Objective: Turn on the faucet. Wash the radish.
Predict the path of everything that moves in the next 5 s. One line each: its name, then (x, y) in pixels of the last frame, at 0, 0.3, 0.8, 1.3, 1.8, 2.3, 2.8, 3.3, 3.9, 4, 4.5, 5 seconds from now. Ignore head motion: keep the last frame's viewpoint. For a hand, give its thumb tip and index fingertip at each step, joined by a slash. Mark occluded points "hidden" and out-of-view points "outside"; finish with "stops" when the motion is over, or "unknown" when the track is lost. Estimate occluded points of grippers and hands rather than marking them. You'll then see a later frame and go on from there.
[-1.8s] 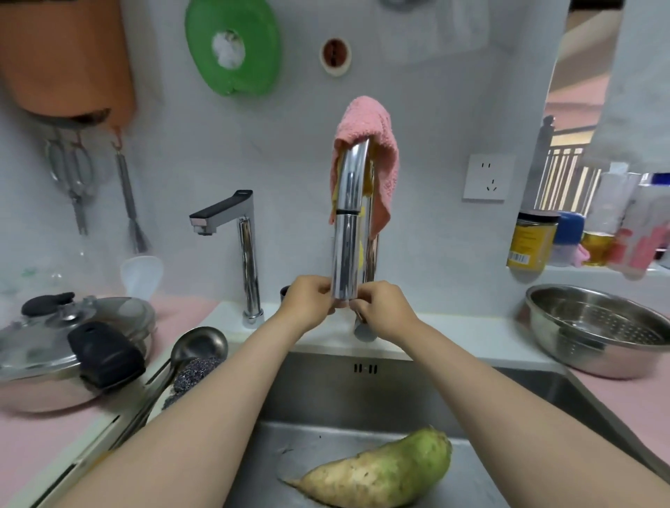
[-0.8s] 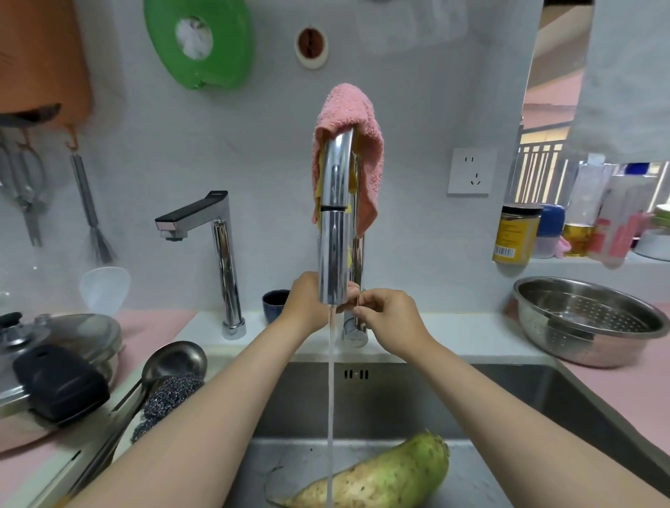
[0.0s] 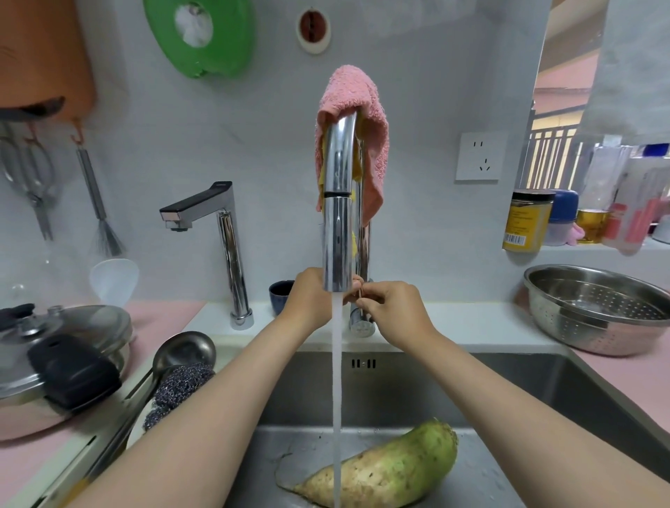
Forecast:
green and white radish: (385, 471) (385, 471) (377, 478) (379, 504) (337, 495) (333, 472) (340, 484) (338, 504) outside outside outside outside
left hand: (362, 281)/(352, 289) (343, 309)/(345, 299) (307, 461)/(319, 446) (309, 427)/(310, 395) (330, 391)/(335, 409) (347, 392)/(343, 386) (345, 388)/(350, 382) (336, 391)/(345, 374) (345, 401)/(359, 401) (341, 389)/(355, 403) (319, 353)/(351, 369) (296, 348)/(342, 356)
right hand: (363, 301)/(357, 302) (375, 324)/(374, 319) outside/(377, 450) outside/(338, 467) (325, 422)/(318, 426) (359, 397)/(333, 394) (356, 388)/(324, 395) (325, 450)/(314, 430) outside/(323, 455) (327, 507)/(323, 455) (337, 414)/(321, 429) (333, 394)/(321, 425)

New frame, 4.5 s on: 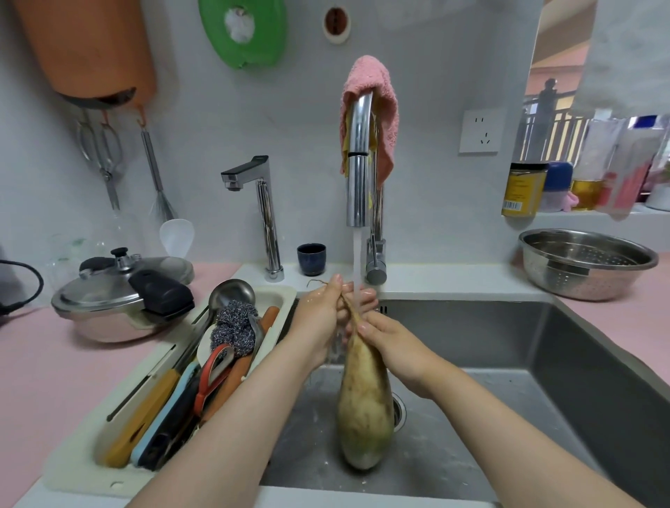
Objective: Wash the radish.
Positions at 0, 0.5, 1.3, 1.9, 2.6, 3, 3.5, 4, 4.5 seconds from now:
green and white radish: (364, 396) (367, 398) (361, 394) (362, 396) (346, 396) (351, 396) (345, 398) (362, 374) (368, 395)
left hand: (343, 278)/(367, 291) (325, 277)/(360, 285) (338, 289)/(345, 292) (368, 338)/(362, 321) (348, 315)/(356, 321) (358, 325)/(365, 315) (363, 324)/(358, 321) (366, 314)/(370, 299) (372, 327)/(360, 322)
right hand: (357, 324)/(344, 335) (353, 307)/(345, 324) (348, 307)/(337, 327) (360, 320)/(343, 323) (341, 339)/(335, 330) (353, 329)/(337, 323) (327, 396)/(326, 366) (358, 365)/(354, 341) (356, 349)/(355, 330)

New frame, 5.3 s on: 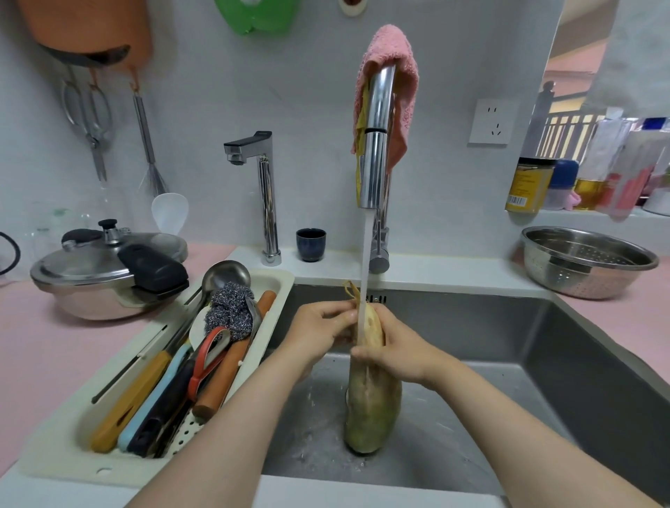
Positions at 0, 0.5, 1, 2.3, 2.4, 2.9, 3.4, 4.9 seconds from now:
green and white radish: (373, 385) (367, 373) (355, 396) (347, 400) (350, 400) (364, 399) stops
left hand: (355, 311)/(361, 301) (380, 335)/(378, 347) (382, 361)/(369, 352) (354, 305)/(356, 310) (354, 303)/(359, 308) (350, 302)/(360, 306) (350, 301)/(359, 306) (375, 323)/(373, 317)
right hand: (350, 349)/(352, 307) (397, 274)/(382, 281) (363, 302)/(349, 314) (338, 376)/(344, 315) (341, 360)/(345, 318) (346, 311)/(335, 305) (349, 313)/(333, 315) (364, 344)/(352, 339)

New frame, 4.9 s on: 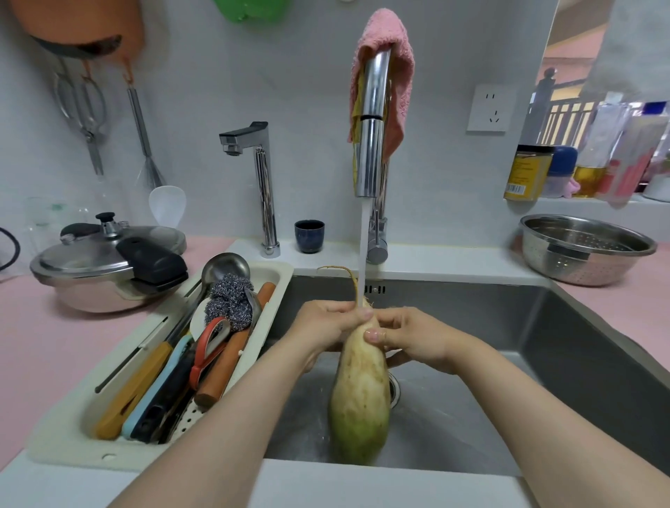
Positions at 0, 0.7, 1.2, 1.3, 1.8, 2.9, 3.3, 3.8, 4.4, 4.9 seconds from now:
green and white radish: (361, 390) (336, 389) (349, 392) (352, 391) (354, 390) (353, 384) stops
left hand: (373, 311)/(371, 306) (349, 307)/(349, 317) (369, 337)/(368, 320) (363, 365)/(371, 327) (353, 381)/(366, 332) (371, 323)/(379, 303) (365, 307)/(373, 307) (375, 326)/(375, 305) (354, 351)/(353, 322) (353, 338)/(362, 323)
right hand: (363, 332)/(351, 328) (335, 309)/(330, 313) (364, 301)/(358, 325) (367, 301)/(363, 326) (363, 304)/(361, 323) (358, 298)/(352, 289) (357, 279)/(356, 293) (359, 279)/(361, 295) (350, 325)/(339, 308) (353, 321)/(340, 307)

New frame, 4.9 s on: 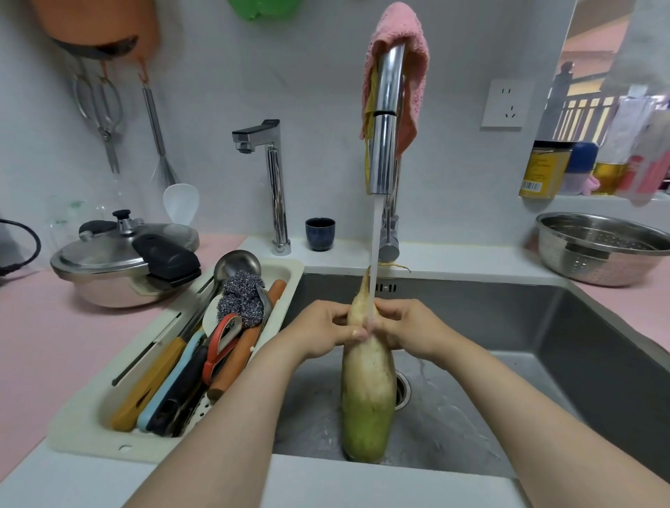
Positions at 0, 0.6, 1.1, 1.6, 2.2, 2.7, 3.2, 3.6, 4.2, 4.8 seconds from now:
green and white radish: (367, 379) (379, 383) (393, 341) (390, 352) (378, 361) (376, 364) (368, 373) (385, 372) (377, 374) (375, 374)
left hand: (364, 336)/(373, 321) (371, 357)/(378, 332) (379, 365)/(365, 322) (384, 338)/(364, 308) (385, 311)/(366, 274) (368, 285)/(382, 276) (358, 286)/(366, 293) (387, 341)/(384, 318) (363, 349)/(365, 298) (364, 347)/(375, 304)
right hand: (364, 319)/(351, 305) (360, 321)/(372, 306) (435, 296)/(433, 317) (410, 344)/(408, 364) (359, 348)/(370, 289) (368, 301)/(368, 290) (348, 302)/(353, 304) (385, 283)/(365, 300) (383, 288)/(360, 299) (377, 296)/(356, 298)

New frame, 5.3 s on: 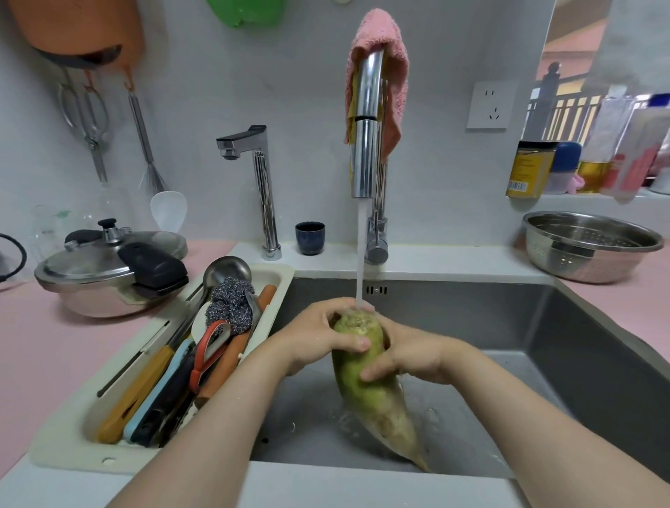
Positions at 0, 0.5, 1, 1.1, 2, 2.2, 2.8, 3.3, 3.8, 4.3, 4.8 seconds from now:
green and white radish: (371, 382) (369, 382) (372, 375) (373, 375) (352, 375) (354, 374) (354, 375) (354, 384) (365, 393) (356, 370) (348, 354)
left hand: (368, 347)/(374, 315) (359, 293)/(367, 294) (367, 303)/(369, 297) (364, 306)/(370, 299) (362, 309)/(362, 292) (365, 317)/(371, 297) (366, 322)/(369, 298) (363, 318)/(368, 295) (370, 356)/(377, 327) (382, 354)/(371, 320) (366, 335)/(359, 302)
right hand: (358, 378)/(342, 321) (329, 368)/(344, 331) (347, 342)/(346, 297) (346, 345)/(346, 304) (359, 316)/(353, 297) (363, 307)/(360, 300) (359, 287)/(354, 290) (360, 290)/(350, 301) (345, 323)/(346, 312) (358, 282)/(353, 285) (338, 300)/(342, 264)

